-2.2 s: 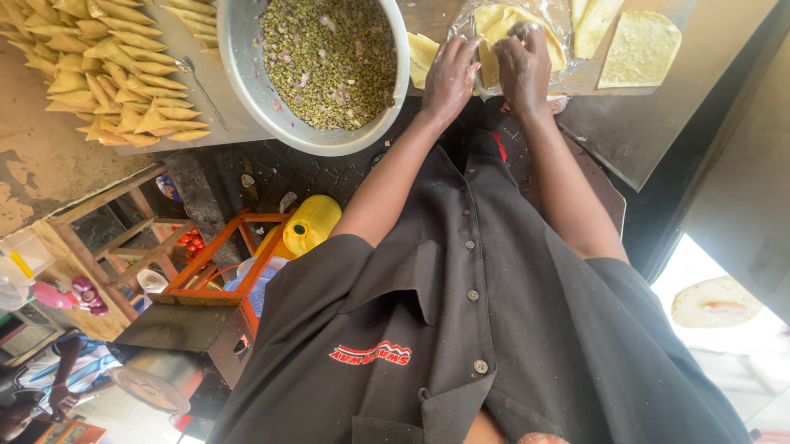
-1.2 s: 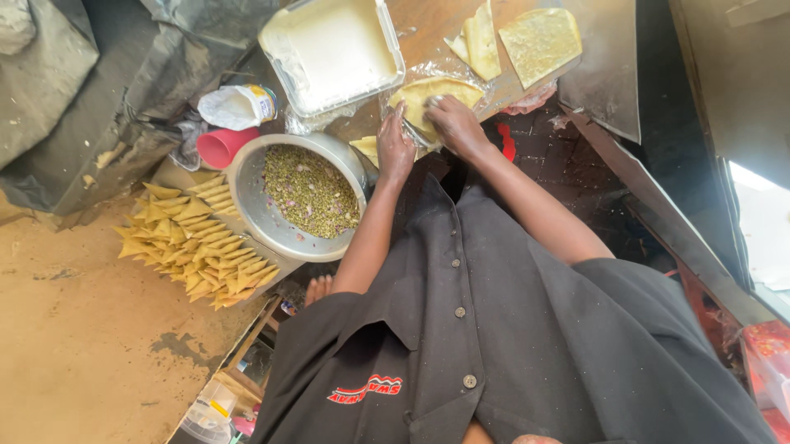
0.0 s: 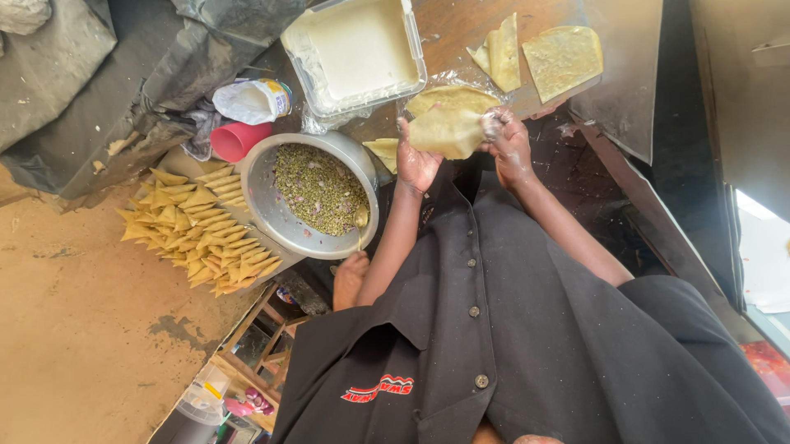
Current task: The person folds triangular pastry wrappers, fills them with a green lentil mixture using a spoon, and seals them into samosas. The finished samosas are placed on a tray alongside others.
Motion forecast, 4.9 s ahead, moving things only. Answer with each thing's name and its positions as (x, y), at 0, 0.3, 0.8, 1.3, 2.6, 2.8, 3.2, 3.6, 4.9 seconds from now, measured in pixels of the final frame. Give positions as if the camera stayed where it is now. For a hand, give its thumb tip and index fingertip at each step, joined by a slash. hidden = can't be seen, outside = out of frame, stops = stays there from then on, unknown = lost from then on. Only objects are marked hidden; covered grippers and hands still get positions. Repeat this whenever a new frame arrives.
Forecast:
thin yellow pastry wrapper: (446, 131) (458, 136) (461, 114) (457, 114) (473, 114) (476, 110) (479, 105) (479, 106) (468, 111)
left hand: (408, 124)/(436, 112) (423, 139)/(424, 135) (438, 142)/(443, 124) (450, 151)/(450, 126) (442, 146)/(451, 139) (441, 144)/(446, 145) (440, 138)/(448, 126) (444, 133)/(448, 129) (438, 129)/(444, 129)
right hand: (490, 123)/(488, 116) (486, 125)/(490, 95) (492, 113)/(477, 95) (474, 121)/(452, 96) (483, 113)/(466, 105) (481, 130)/(462, 106) (479, 143)/(463, 118) (488, 152)/(464, 136) (487, 109)/(480, 88)

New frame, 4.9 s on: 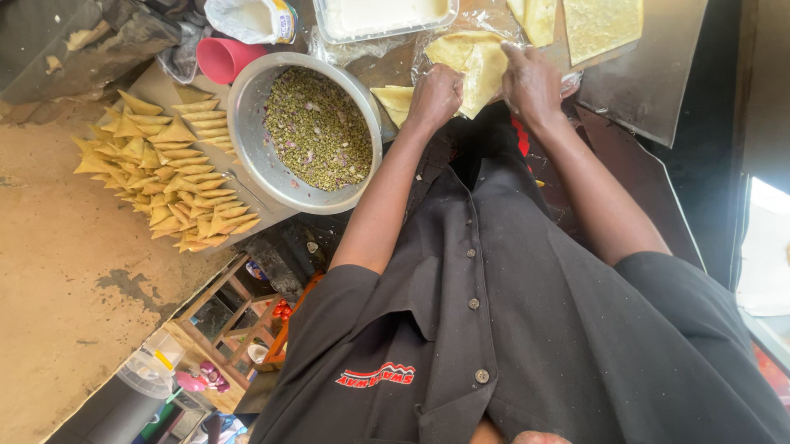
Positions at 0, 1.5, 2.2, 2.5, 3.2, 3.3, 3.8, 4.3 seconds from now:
thin yellow pastry wrapper: (481, 74) (411, 111) stops
thin yellow pastry wrapper: hidden (483, 86) (432, 108) (421, 117) (491, 101) (497, 99) (504, 90) (479, 81)
left hand: (454, 87)/(460, 87) (457, 117)/(459, 106) (418, 161)/(420, 153) (420, 161)/(422, 155) (475, 139)/(465, 109) (493, 139)/(477, 98) (489, 92)/(494, 74) (445, 83)/(446, 73)
right hand: (510, 71)/(507, 46) (495, 87)/(504, 79) (437, 101)/(420, 87) (421, 103)/(415, 101) (519, 111)/(532, 102) (520, 115)/(533, 106) (503, 102)/(512, 66) (518, 72)/(520, 53)

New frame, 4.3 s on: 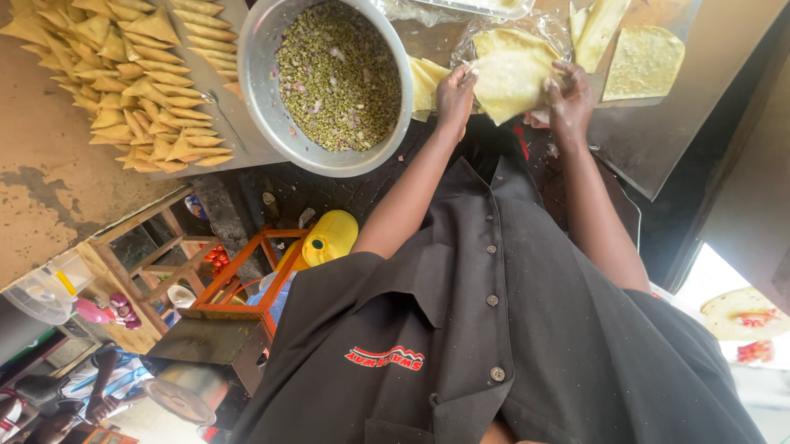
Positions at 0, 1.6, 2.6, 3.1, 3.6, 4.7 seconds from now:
thin yellow pastry wrapper: (510, 83) (525, 78) (518, 68) (525, 69) (513, 68) (503, 80)
left hand: (476, 73)/(478, 63) (501, 102)/(508, 93) (489, 78)/(489, 80) (488, 83)/(494, 79) (484, 80)/(492, 79) (503, 37)/(503, 34)

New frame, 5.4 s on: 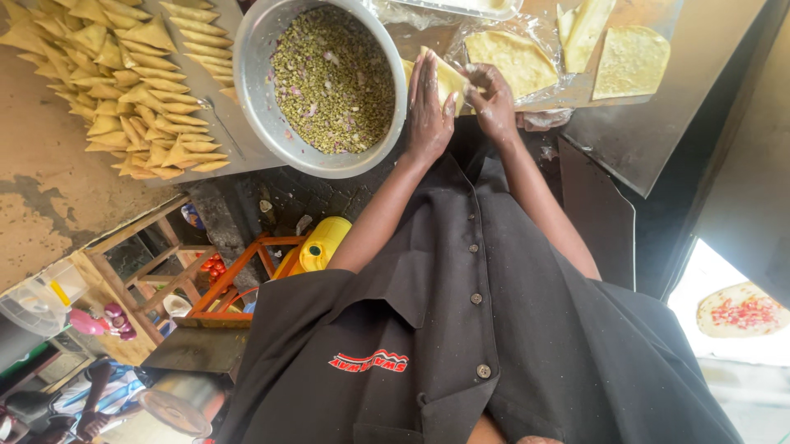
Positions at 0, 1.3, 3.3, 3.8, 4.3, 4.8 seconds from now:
thin yellow pastry wrapper: (446, 80) (428, 72) stops
thin yellow pastry wrapper: (510, 62) (502, 67) (498, 70) (498, 73) (508, 62) (521, 67)
left hand: (453, 94)/(430, 55) (489, 104)/(496, 66) (493, 115)/(498, 86) (494, 99)/(498, 88) (482, 87)/(488, 76) (484, 88)/(501, 71)
right hand: (472, 89)/(474, 71) (509, 90)/(510, 85) (527, 58)/(512, 36) unknown

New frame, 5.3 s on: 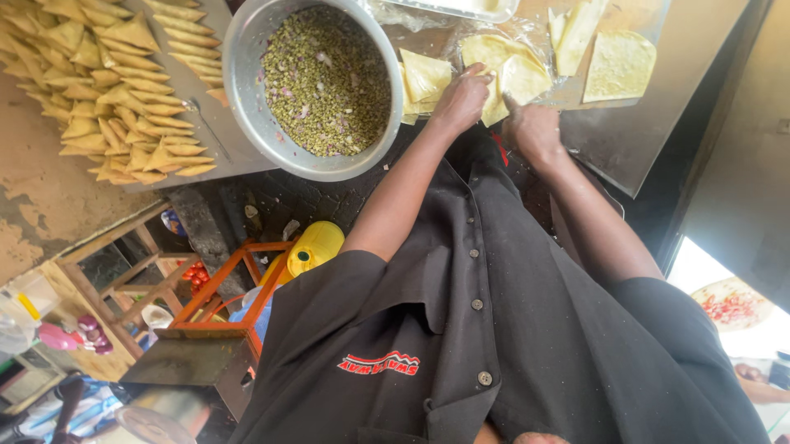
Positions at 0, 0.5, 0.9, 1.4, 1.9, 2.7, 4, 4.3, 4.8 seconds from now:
thin yellow pastry wrapper: (513, 80) (512, 85) (511, 93) (513, 97) (511, 99) (509, 103) (417, 81) stops
left hand: (479, 91)/(485, 90) (483, 89)/(491, 86) (477, 98)/(485, 97) (473, 103)/(481, 102) (477, 97)/(492, 91) (497, 70)/(502, 69) (427, 127)/(430, 126) (441, 117)/(441, 113) (450, 116)/(451, 112)
right hand: (511, 114)/(506, 78) (510, 124)/(501, 97) (503, 135)/(494, 105) (503, 142)/(496, 109) (538, 97)/(547, 81) (498, 127)/(497, 113) (474, 58)/(469, 52) (479, 61)/(477, 58) (478, 56)/(476, 48)

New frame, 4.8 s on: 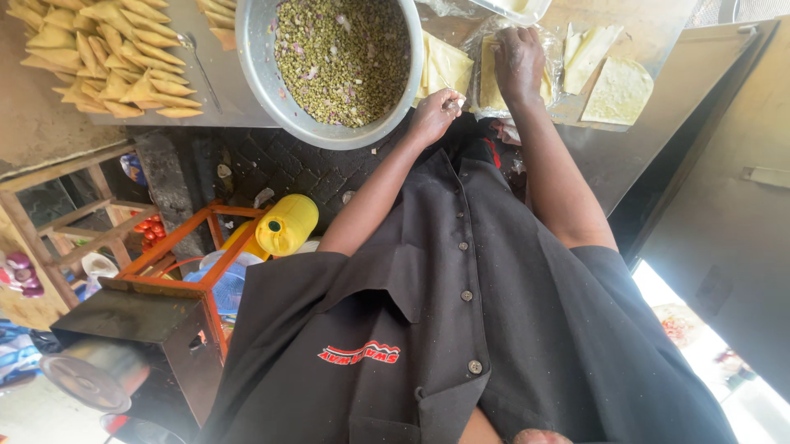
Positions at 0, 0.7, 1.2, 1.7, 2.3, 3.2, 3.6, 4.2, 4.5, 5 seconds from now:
thin yellow pastry wrapper: (497, 74) (516, 90) (533, 92) (544, 93) (502, 101) (498, 67) (504, 64) (508, 74) (507, 70) (509, 64)
left hand: (459, 104)/(460, 100) (489, 120)/(495, 86) (525, 92)/(534, 75) (527, 125)/(558, 108) (471, 84)/(474, 74) (471, 85)/(494, 63) (484, 94)/(489, 71) (476, 71)/(489, 60) (470, 71)/(486, 67) (475, 66)/(487, 56)
right hand: (499, 47)/(500, 39) (519, 105)/(520, 98) (542, 118)/(555, 93) (546, 103)/(569, 73) (528, 112)/(540, 96) (506, 80)/(506, 39) (531, 12)/outside (534, 2)/(530, 24) (526, 78)/(516, 52) (494, 102)/(496, 65)

